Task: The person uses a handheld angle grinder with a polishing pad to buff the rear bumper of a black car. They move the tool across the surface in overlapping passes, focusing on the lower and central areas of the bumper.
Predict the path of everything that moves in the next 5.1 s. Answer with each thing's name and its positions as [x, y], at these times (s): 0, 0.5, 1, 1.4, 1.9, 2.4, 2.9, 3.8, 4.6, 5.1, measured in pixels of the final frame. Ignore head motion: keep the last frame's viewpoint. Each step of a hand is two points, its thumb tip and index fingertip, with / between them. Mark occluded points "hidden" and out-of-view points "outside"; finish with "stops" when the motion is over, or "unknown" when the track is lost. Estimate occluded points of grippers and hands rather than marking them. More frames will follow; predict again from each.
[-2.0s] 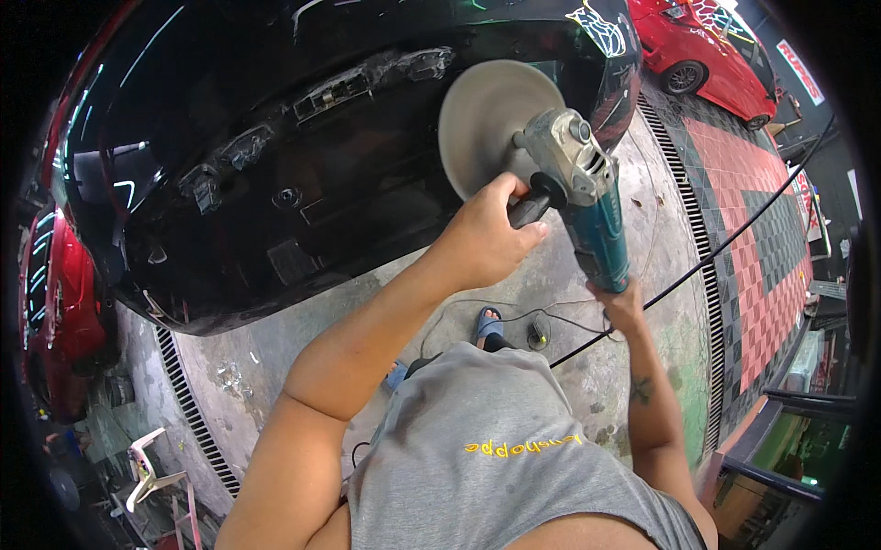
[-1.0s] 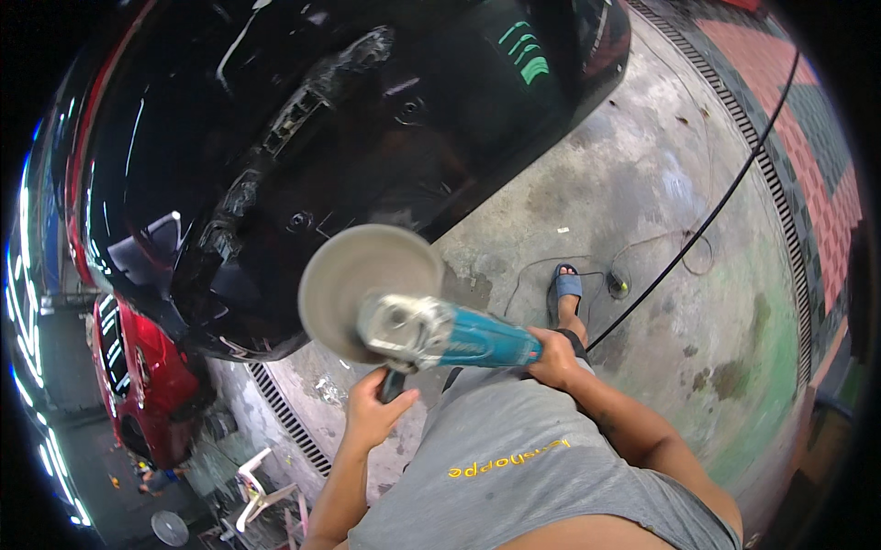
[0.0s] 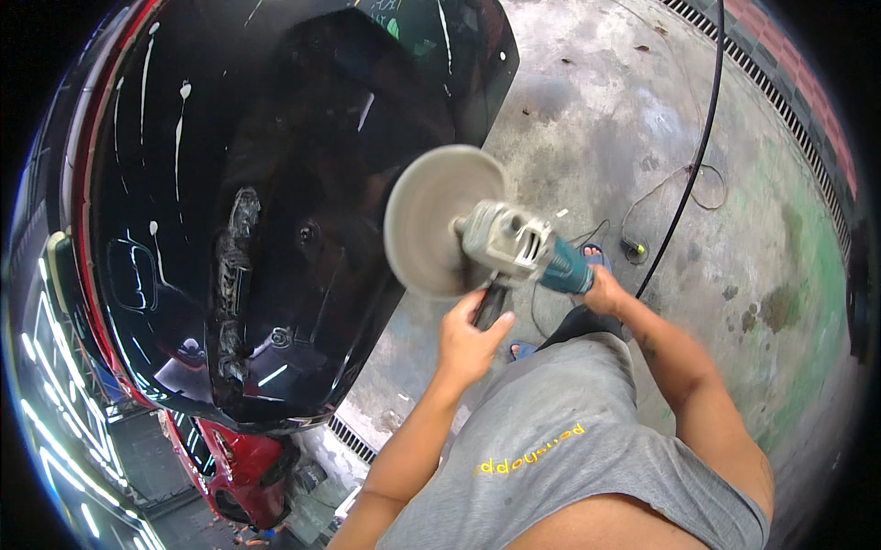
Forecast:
teal angle grinder with polishing pad: [509, 245] [408, 362] [527, 190] [547, 139] [518, 45] [533, 104] [544, 45] outside outside [476, 69]
left hand: [509, 315]/[492, 297] [418, 416]/[410, 410] [525, 245]/[503, 220] [560, 178]/[533, 161] [540, 75]/[502, 75] [558, 131]/[518, 125] [574, 63]/[538, 62] outside outside/[459, 6] [443, 108]/[430, 99]
right hand: [570, 295]/[571, 279] [497, 357]/[491, 343] [549, 271]/[545, 250] [597, 217]/[590, 202] [612, 124]/[607, 112] [616, 180]/[606, 156] [643, 129]/[622, 96] [647, 76]/[632, 55] [624, 116]/[614, 90] [595, 184]/[591, 123]

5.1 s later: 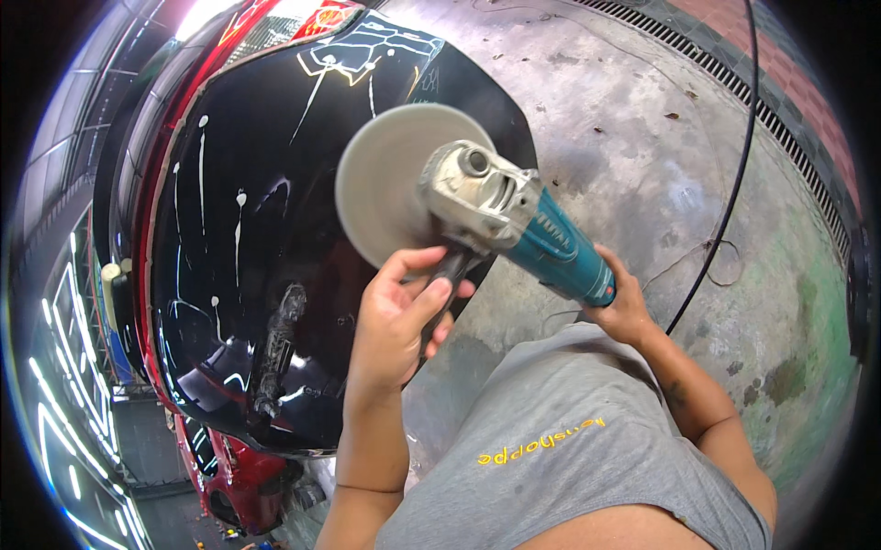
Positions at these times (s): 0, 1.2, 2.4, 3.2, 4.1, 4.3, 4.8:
teal angle grinder with polishing pad: [489, 206] [516, 103] [558, 203] [521, 295] [459, 369] [465, 361] [422, 254]
left hand: [447, 277]/[443, 252] [491, 153]/[475, 133] [520, 386]/[497, 347] [518, 416]/[474, 377] [451, 458]/[417, 424] [459, 454]/[424, 420] [449, 412]/[401, 370]
right hand: [588, 300]/[592, 244] [645, 213]/[633, 157] [560, 250]/[562, 208] [520, 333]/[517, 304] [451, 416]/[450, 394] [457, 408]/[458, 381] [397, 313]/[449, 253]

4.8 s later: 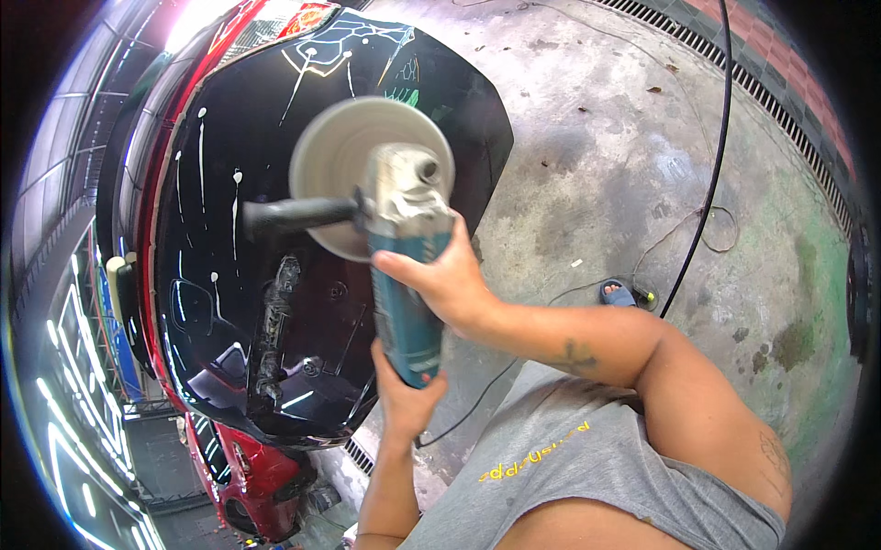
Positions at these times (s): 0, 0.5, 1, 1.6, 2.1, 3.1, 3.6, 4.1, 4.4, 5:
teal angle grinder with polishing pad: [405, 213] [468, 231] [485, 144] [466, 85] [434, 181] [456, 329] [489, 233] [478, 92] [377, 47] [293, 109]
left hand: [444, 373]/[393, 334] [487, 374]/[439, 334] [519, 307]/[456, 265] [526, 242]/[465, 211] [513, 336]/[446, 302] [466, 437]/[425, 401] [515, 368]/[458, 329] [544, 239]/[477, 217] [471, 185]/[419, 180] [333, 282]/[297, 249]
right hand: [380, 260]/[431, 211] [455, 267]/[483, 226] [466, 171]/[488, 148] [443, 91]/[475, 84] [425, 222]/[465, 157] [450, 379]/[457, 344] [492, 274]/[508, 238] [489, 120]/[499, 95] [372, 65]/[408, 53] [279, 131]/[326, 110]

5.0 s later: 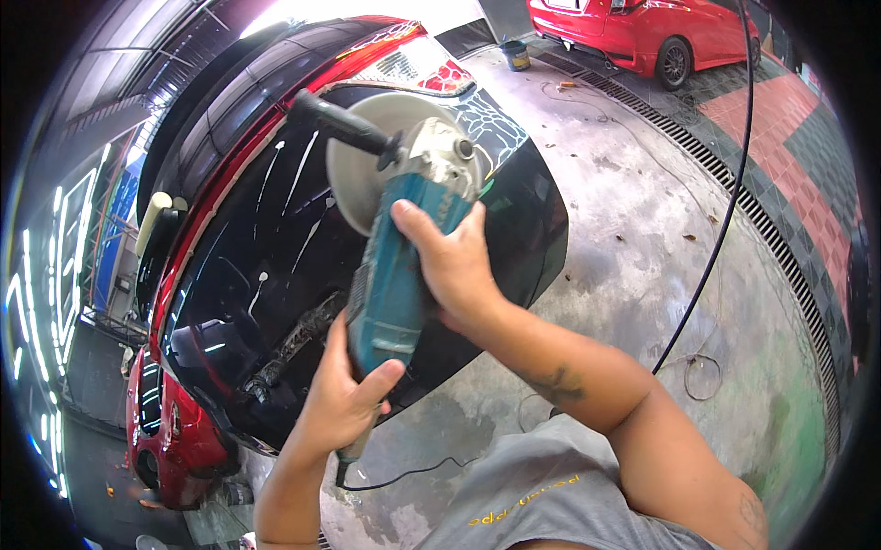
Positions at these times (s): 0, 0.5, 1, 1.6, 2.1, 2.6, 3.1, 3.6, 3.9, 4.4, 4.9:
teal angle grinder with polishing pad: [420, 186] [427, 182] [457, 168] [424, 198] [375, 241] [395, 216] [414, 202] [432, 218] [455, 191] [530, 228] [578, 159]
left hand: [405, 358]/[365, 304] [414, 365]/[349, 302] [462, 345]/[400, 299] [452, 383]/[395, 326] [406, 405]/[347, 349] [378, 395]/[327, 314] [416, 388]/[355, 316] [453, 398]/[396, 334] [509, 369]/[435, 310] [559, 301]/[555, 287] [634, 175]/[627, 175]
right hand: [403, 202]/[440, 194] [405, 206]/[443, 198] [436, 184]/[473, 180] [409, 228]/[450, 209] [352, 289]/[400, 241] [369, 246]/[404, 217] [387, 216]/[424, 204] [411, 229]/[446, 217] [431, 307]/[476, 251] [553, 340]/[562, 268] [655, 232]/[627, 177]

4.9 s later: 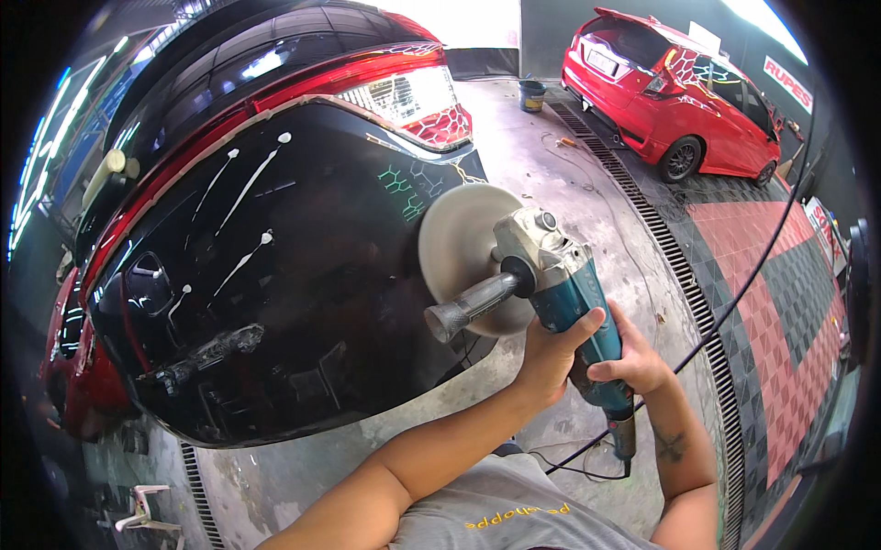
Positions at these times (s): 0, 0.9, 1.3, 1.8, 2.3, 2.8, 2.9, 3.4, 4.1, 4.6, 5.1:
teal angle grinder with polishing pad: [545, 269] [546, 258] [383, 249] [507, 259] [391, 277] [505, 311] [435, 329] [508, 309] [344, 352] [437, 242] [436, 218]
left hand: [594, 314]/[588, 301] [601, 297]/[587, 282] [436, 317]/[434, 280] [540, 317]/[531, 295] [446, 346]/[443, 311] [534, 374]/[529, 347] [479, 400]/[482, 363] [536, 372]/[535, 349] [382, 435]/[389, 394] [456, 328]/[468, 292] [464, 301]/[464, 264]
right hand: [590, 377]/[587, 301] [599, 357]/[588, 283] [425, 387]/[444, 287] [521, 417]/[544, 369] [458, 432]/[487, 364] [533, 465]/[556, 413] [499, 477]/[523, 418] [554, 450]/[545, 418] [429, 489]/[444, 434] [506, 410]/[509, 367] [504, 393]/[489, 369]

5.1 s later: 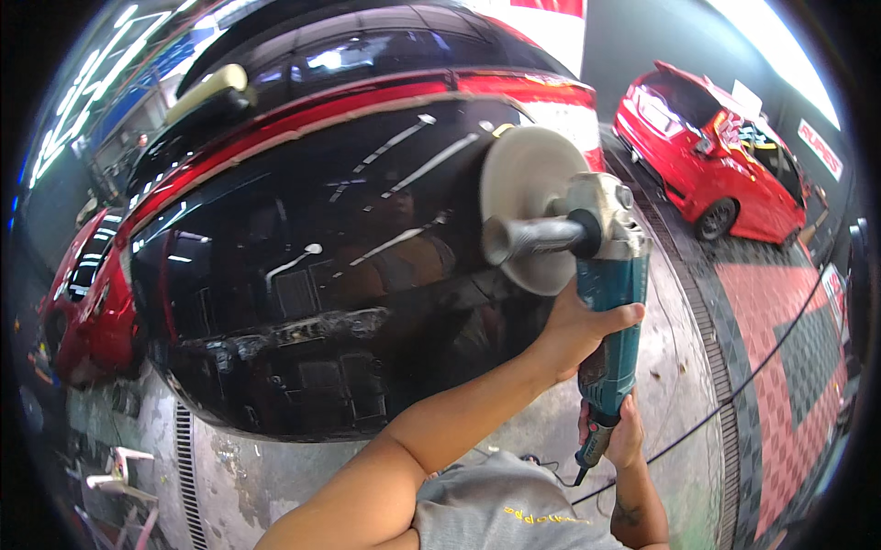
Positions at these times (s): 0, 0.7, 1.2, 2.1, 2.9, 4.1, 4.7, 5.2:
teal angle grinder with polishing pad: [600, 245] [378, 268] [505, 298] [554, 206] [178, 198] [648, 191] [637, 156] [670, 202]
left hand: [641, 315]/[624, 287] [431, 363]/[450, 300] [525, 392]/[532, 334] [605, 269]/[603, 263] [170, 128]/[232, 89] [702, 198]/[674, 194] [687, 156]/[654, 151] [712, 200]/[692, 192]
right hand: [628, 400]/[604, 383] [496, 427]/[505, 365] [539, 442]/[550, 395] [593, 442]/[606, 390] [303, 162]/[380, 114] [741, 297]/[702, 262] [738, 255]/[703, 232] [757, 253]/[724, 248]

